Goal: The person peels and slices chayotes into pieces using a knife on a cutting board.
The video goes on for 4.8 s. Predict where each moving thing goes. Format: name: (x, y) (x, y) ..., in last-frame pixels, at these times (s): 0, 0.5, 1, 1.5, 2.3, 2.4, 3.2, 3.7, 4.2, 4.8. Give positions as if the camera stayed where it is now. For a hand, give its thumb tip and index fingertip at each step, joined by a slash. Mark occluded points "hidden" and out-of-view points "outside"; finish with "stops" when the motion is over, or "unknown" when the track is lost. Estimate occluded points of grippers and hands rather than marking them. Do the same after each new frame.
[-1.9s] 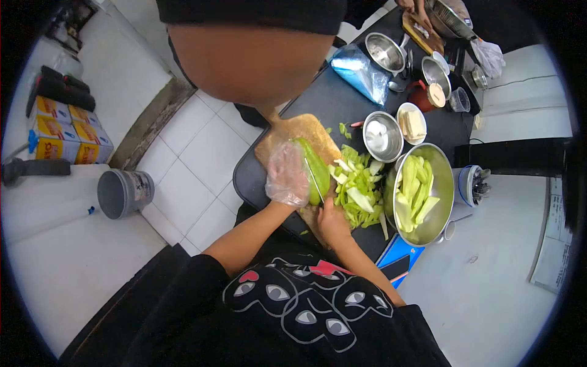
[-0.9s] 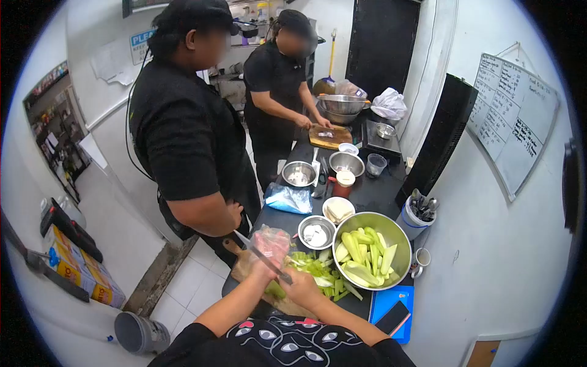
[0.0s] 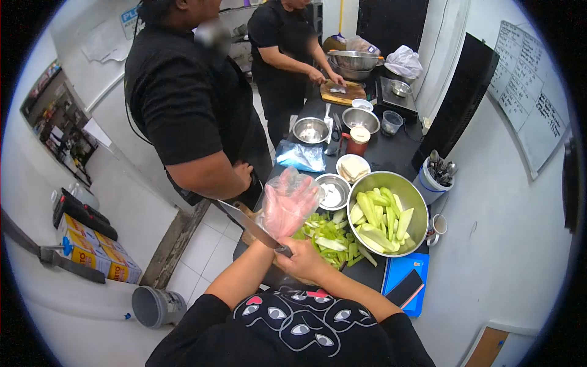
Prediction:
kitchen knife: (257, 229) (249, 236) (333, 230) (335, 250) (334, 246) (334, 241) (341, 207) (325, 236) (311, 249) (319, 242)
large chayote half: hidden hidden (295, 235) (298, 229) (299, 213) (289, 207) (296, 191) (287, 193) (289, 192) (290, 205)
left hand: (271, 183)/(294, 173) (294, 189)/(305, 180) (279, 231)/(289, 221) (300, 239)/(302, 236) (298, 219)/(301, 207) (291, 203)/(288, 189) (273, 164)/(288, 143) (278, 165)/(287, 151) (283, 163)/(290, 149) (288, 170)/(303, 163)
right hand: (276, 254)/(277, 247) (272, 262)/(268, 250) (339, 256)/(342, 253) (342, 274)/(346, 274) (339, 272)/(342, 274) (338, 269)/(340, 269) (316, 232)/(316, 229) (332, 261)/(343, 256) (322, 268)/(339, 267) (325, 258)/(345, 258)

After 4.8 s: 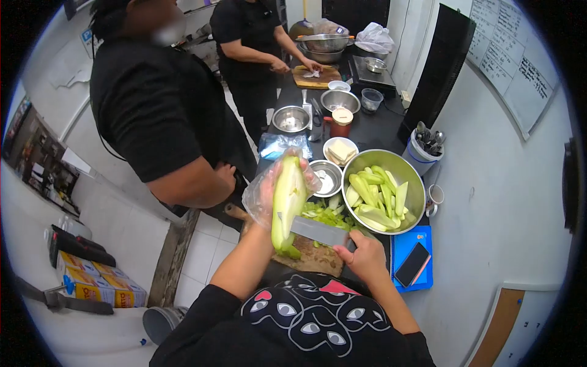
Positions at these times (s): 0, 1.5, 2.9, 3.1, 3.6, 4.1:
kitchen knife: (323, 233) (323, 227) (321, 230) (319, 224) (308, 219) (313, 223)
large chayote half: (288, 201) (294, 223) (301, 234) (300, 231) (309, 236) (300, 231)
left hand: (279, 164)/(294, 155) (289, 194)/(302, 189) (292, 213)/(305, 212) (291, 211)/(304, 209) (301, 214)/(307, 213) (299, 210)/(299, 202)
right hand: (333, 249)/(352, 245) (332, 235)/(336, 251) (328, 232)/(327, 256) (323, 231)/(323, 253) (315, 235)/(324, 237) (323, 236)/(337, 243)

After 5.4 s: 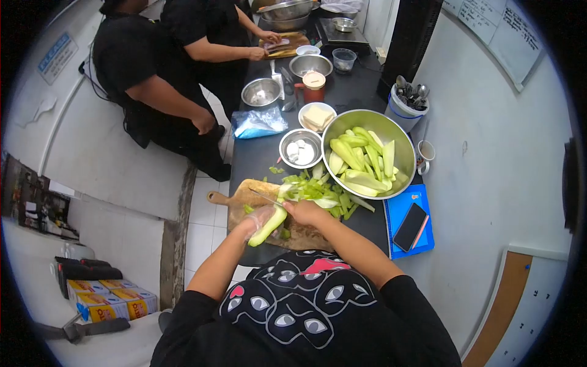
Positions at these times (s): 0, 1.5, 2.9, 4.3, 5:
kitchen knife: (273, 201) (284, 204) (295, 201) stops
large chayote half: (268, 225) (249, 183) (249, 186) (260, 183) (265, 179)
left hand: (276, 209)/(278, 215) (219, 153)/(255, 161) (223, 154)/(256, 161) (223, 156)/(255, 153) (228, 156)/(255, 151)
right hand: (281, 202)/(293, 210) (303, 220)/(313, 217) (315, 216)/(322, 213) (312, 220)/(325, 206) (317, 218)/(331, 221)

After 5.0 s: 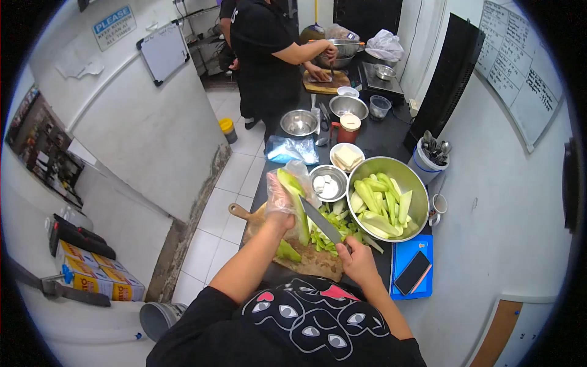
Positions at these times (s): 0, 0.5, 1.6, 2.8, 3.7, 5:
kitchen knife: (323, 224) (317, 224) (314, 215) (312, 215) (313, 215) (345, 201)
large chayote half: (296, 202) (295, 202) (308, 219) (299, 222) (304, 215) (330, 215)
left hand: (268, 173)/(292, 175) (274, 169)/(297, 174) (297, 185)/(312, 188) (306, 191)/(313, 192) (309, 201)/(315, 196) (295, 187)/(315, 184)
right hand: (337, 245)/(347, 250) (329, 246)/(343, 246) (327, 235)/(343, 230) (326, 235)/(335, 241) (325, 235)/(332, 244) (326, 231)/(329, 226)

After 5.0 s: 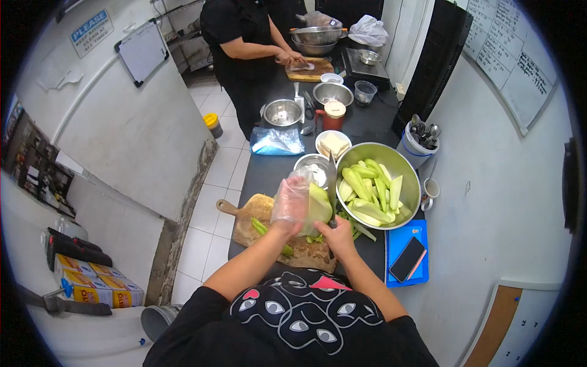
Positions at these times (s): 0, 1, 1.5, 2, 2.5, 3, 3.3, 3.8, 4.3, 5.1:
kitchen knife: (332, 191) (317, 203) (318, 208) (317, 201) (321, 199) (316, 206) (315, 209) (313, 208) (313, 209) (321, 205)
large chayote half: (317, 206) (298, 199) (299, 205) (304, 210) (299, 204) (297, 207) (298, 210) (297, 202) (294, 192) (292, 195)
left hand: (279, 180)/(300, 175) (288, 183)/(296, 184) (293, 183)/(296, 180) (298, 187)/(305, 192) (286, 179)/(303, 184) (284, 173)/(305, 185) (285, 176)/(305, 186) (286, 175)/(303, 176) (283, 173)/(299, 174) (289, 178)/(295, 177)
right hand: (314, 224)/(318, 218) (335, 223)/(333, 231) (338, 226)/(342, 234) (333, 222)/(335, 226) (337, 222)/(338, 231) (335, 230)/(338, 235) (331, 230)/(334, 238) (327, 230)/(325, 241) (330, 238)/(336, 234) (332, 233)/(339, 230)

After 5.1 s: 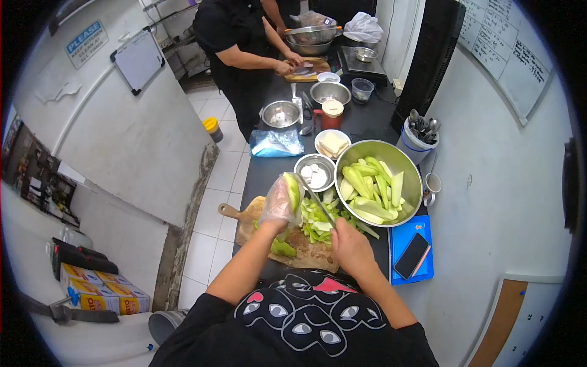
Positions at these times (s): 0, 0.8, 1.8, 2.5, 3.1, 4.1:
kitchen knife: (321, 206) (308, 212) (319, 208) (299, 216) (299, 212) (293, 204)
left hand: (288, 179)/(294, 178) (274, 176)/(288, 176) (272, 179)/(291, 182) (263, 176)/(285, 174) (264, 172)/(289, 169) (272, 185)/(290, 174)
right hand: (332, 233)/(340, 230) (326, 241)/(333, 236) (330, 235)/(332, 218) (318, 242)/(323, 218) (317, 237)/(324, 210) (309, 228)/(314, 201)

